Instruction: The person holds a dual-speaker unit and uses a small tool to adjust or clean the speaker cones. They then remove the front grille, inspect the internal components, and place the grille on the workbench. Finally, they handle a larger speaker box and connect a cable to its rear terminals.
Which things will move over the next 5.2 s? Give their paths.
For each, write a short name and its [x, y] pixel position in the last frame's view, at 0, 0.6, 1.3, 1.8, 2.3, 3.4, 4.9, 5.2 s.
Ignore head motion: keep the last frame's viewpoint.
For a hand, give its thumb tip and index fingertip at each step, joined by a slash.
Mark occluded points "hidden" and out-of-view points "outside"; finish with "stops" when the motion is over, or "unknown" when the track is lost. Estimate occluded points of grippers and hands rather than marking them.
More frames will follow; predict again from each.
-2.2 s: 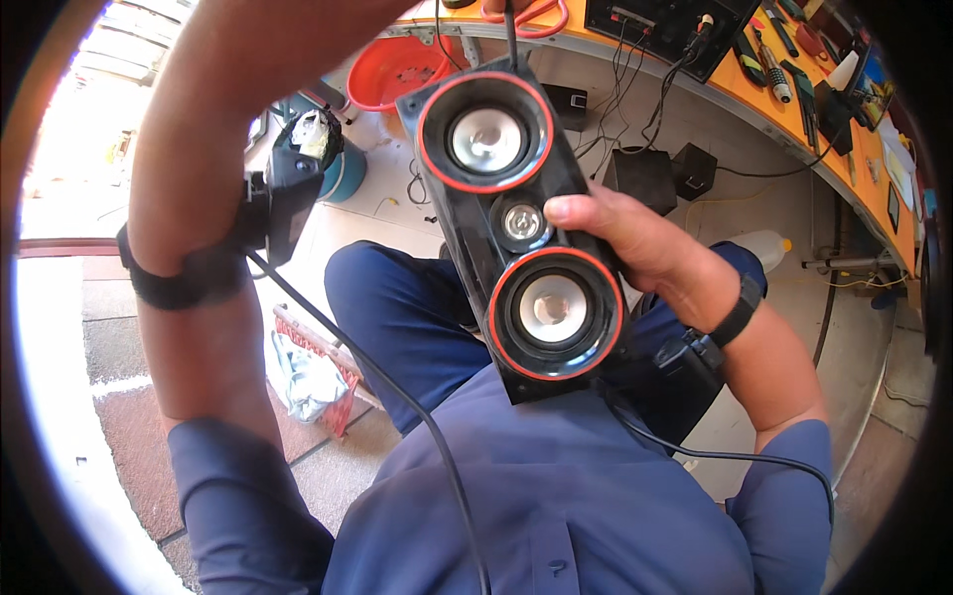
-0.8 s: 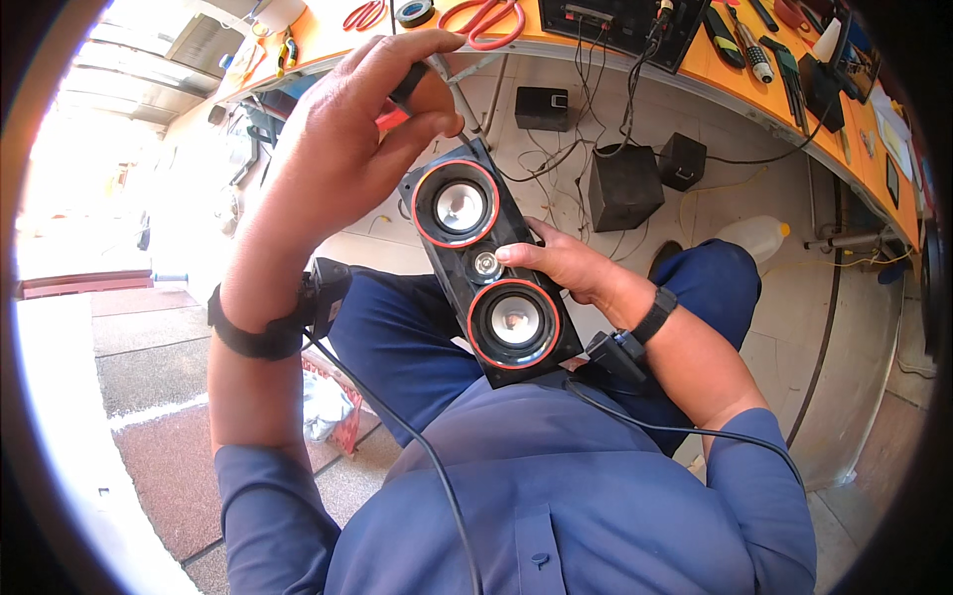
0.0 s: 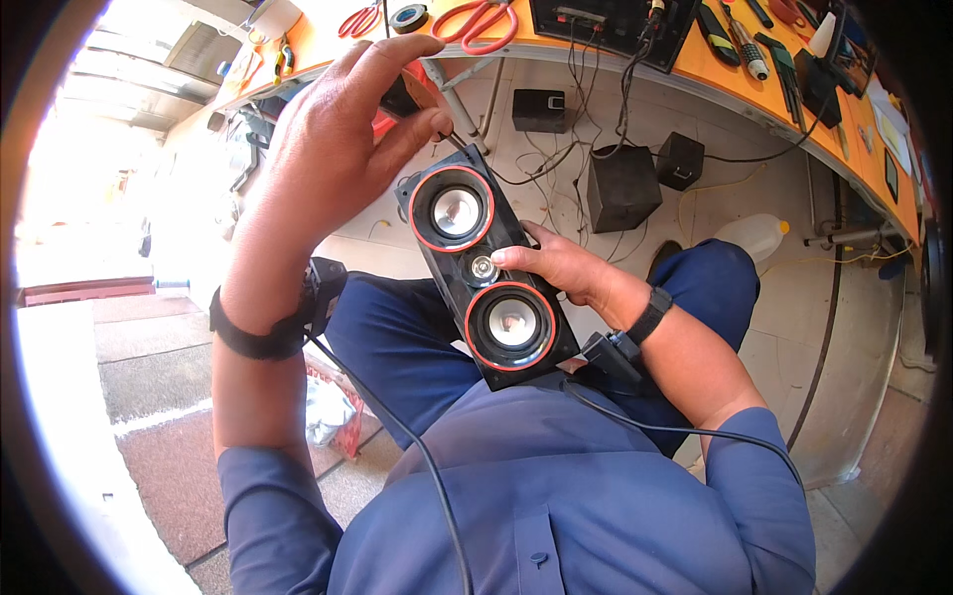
orange and black screwdriver: [415, 104] [433, 105] [433, 96] [439, 107] [446, 94] [453, 79] hidden hidden
left hand: [416, 114]/[433, 44] [439, 123]/[453, 60] [440, 106]/[456, 48] [460, 114]/[481, 59] [450, 102]/[474, 51] [468, 80]/[450, 37] [466, 154]/[452, 146] [465, 154]/[449, 148]

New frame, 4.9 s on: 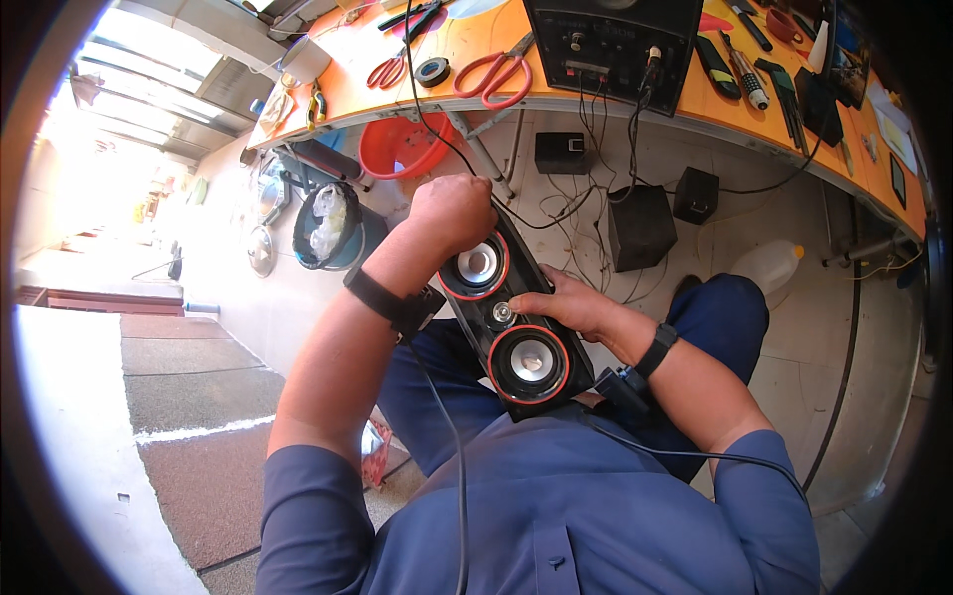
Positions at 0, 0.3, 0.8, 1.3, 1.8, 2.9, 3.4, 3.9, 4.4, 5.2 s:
black dual-speaker unit with red rings: [505, 312] [504, 311] [501, 310] [501, 309] [502, 310] [470, 301] [431, 281] [428, 267] [440, 262] [456, 239]
left hand: [485, 214]/[473, 205] [484, 213]/[471, 207] [470, 210]/[469, 203] [476, 211]/[466, 205] [481, 210]/[467, 208] [446, 207]/[443, 207] [412, 206]/[415, 207] [416, 198]/[414, 201] [426, 190]/[422, 190] [409, 57]/[404, 67]
right hand: [511, 305]/[512, 276] [509, 304]/[510, 274] [507, 303]/[511, 272] [507, 302]/[513, 273] [507, 302]/[509, 278] [465, 293]/[486, 267] [424, 272]/[443, 254] [420, 256]/[442, 242] [434, 249]/[459, 237] [452, 226]/[468, 220]

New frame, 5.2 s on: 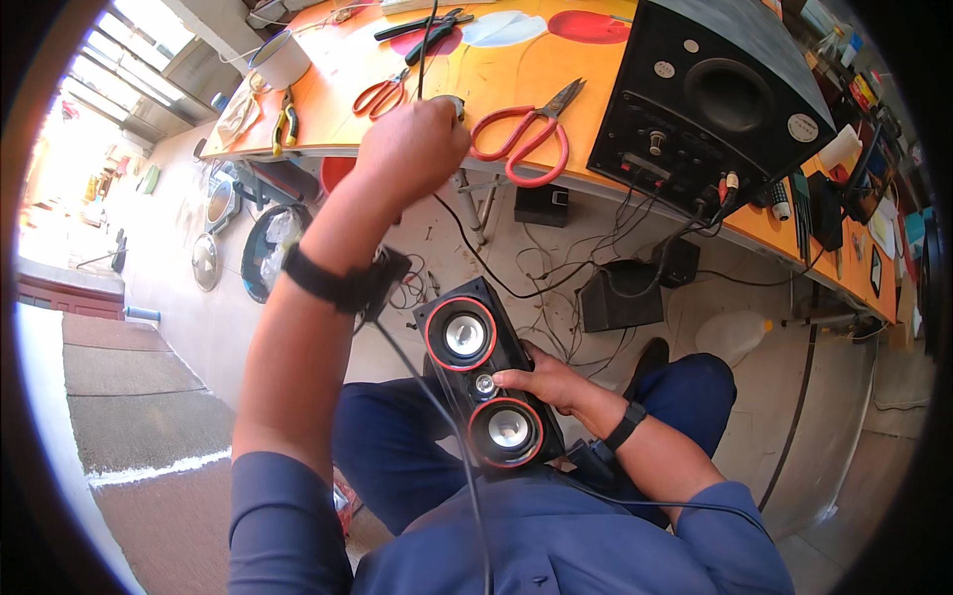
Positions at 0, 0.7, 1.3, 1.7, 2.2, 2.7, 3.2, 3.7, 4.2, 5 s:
black dual-speaker unit with red rings: [487, 382] [511, 404] [428, 514] [361, 536] [331, 534] [326, 536] [326, 543] stops
orange and black screwdriver: hidden [328, 385] [353, 589] outside outside outside outside outside outside outside
left hand: [457, 125]/[440, 133] [317, 323]/[313, 284] [339, 574]/[329, 561] outside/[330, 588] outside outside outside outside outside outside
right hand: [492, 380]/[492, 346] [526, 401]/[511, 377] [433, 528]/[428, 481] [359, 545]/[356, 513] [319, 542]/[326, 511] [315, 542]/[320, 518] [312, 556]/[318, 516] [312, 555]/[317, 527] [313, 562]/[319, 528] [316, 562]/[324, 529]

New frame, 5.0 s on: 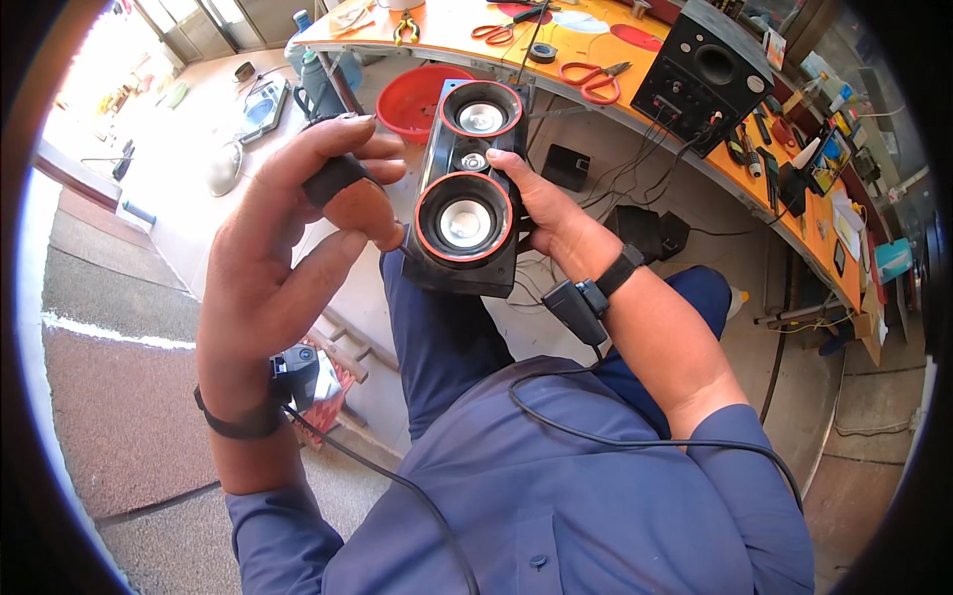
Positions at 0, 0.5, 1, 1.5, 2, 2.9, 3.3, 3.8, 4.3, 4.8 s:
black dual-speaker unit with red rings: [471, 187] [466, 190] [463, 195] [459, 198] [457, 202] [456, 204] [457, 204] stops
orange and black screwdriver: [359, 205] [350, 206] [352, 206] [340, 209] [337, 211] [330, 212] [330, 207] [340, 198] stops
left hand: [383, 239]/[354, 118] [373, 234]/[351, 124] [363, 234]/[351, 123] [371, 247]/[338, 130] [354, 242]/[338, 136] [348, 224]/[347, 133] [360, 233]/[350, 132] [364, 217]/[360, 126] [350, 210]/[340, 116] [364, 224]/[343, 114]
right hand: [490, 153]/[464, 181] [486, 153]/[460, 179] [482, 157]/[456, 180] [478, 161]/[452, 183] [474, 164]/[450, 183] [473, 165]/[448, 186] [472, 166]/[448, 188] [479, 164]/[454, 185] stops

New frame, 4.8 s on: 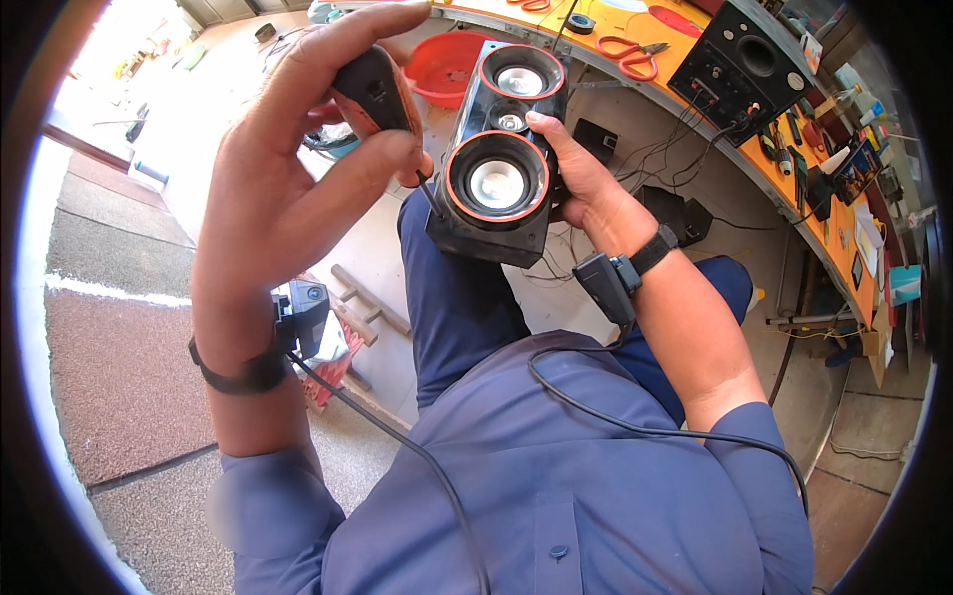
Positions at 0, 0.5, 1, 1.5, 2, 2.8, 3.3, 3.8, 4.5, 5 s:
black dual-speaker unit with red rings: [502, 152] [504, 154] [501, 157] [503, 158] [502, 157] [503, 158] [509, 156] [551, 136] [542, 139] [521, 146]
orange and black screwdriver: [384, 113] [404, 126] [394, 130] [394, 124] [383, 117] [381, 126] hidden hidden [418, 163] [418, 92]
left hand: [411, 147]/[400, 19] [414, 142]/[405, 18] [399, 152]/[400, 39] [420, 143]/[431, 36] [393, 126]/[394, 34] [415, 129]/[400, 56] [432, 204]/[442, 193] [485, 198]/[486, 190] [434, 139]/[439, 117] [379, 40]/[418, 3]
right hand: [529, 113]/[495, 136] [534, 111]/[497, 135] [526, 120]/[497, 142] [532, 115]/[495, 137] [532, 116]/[496, 139] [533, 117]/[497, 139] [538, 115]/[502, 135] [577, 106]/[540, 128] [571, 106]/[529, 126] [555, 109]/[513, 134]

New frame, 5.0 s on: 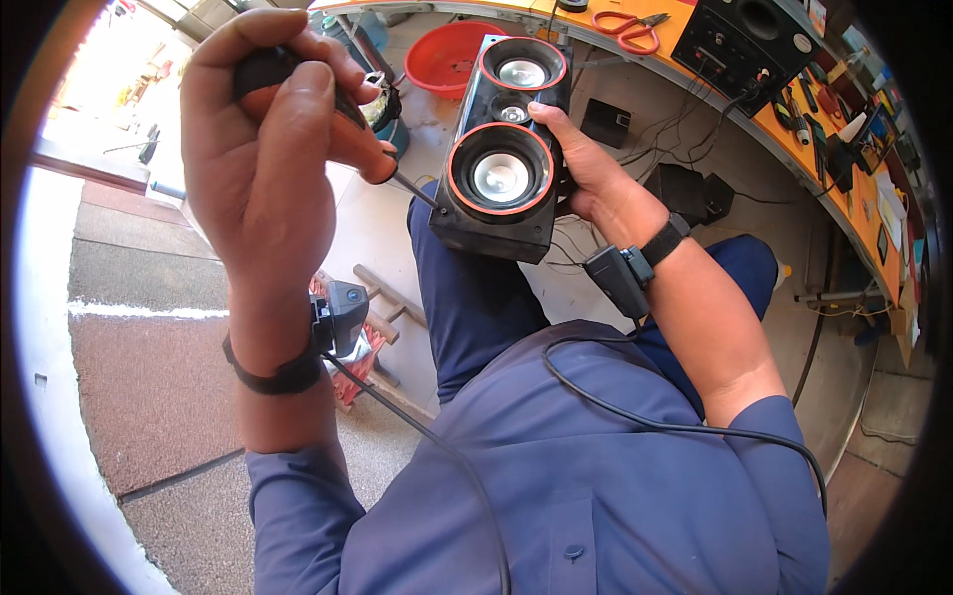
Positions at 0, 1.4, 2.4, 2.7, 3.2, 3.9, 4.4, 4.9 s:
orange and black screwdriver: [334, 131] [363, 123] [365, 123] [381, 109] [378, 97] [332, 132] hidden hidden
left hand: [281, 91]/[315, 38] [349, 74]/[342, 20] [345, 85]/[358, 6] [392, 113]/outside [392, 114]/[380, 3] [318, 54]/[334, 33] [418, 223]/[424, 207] [416, 231]/[412, 218]

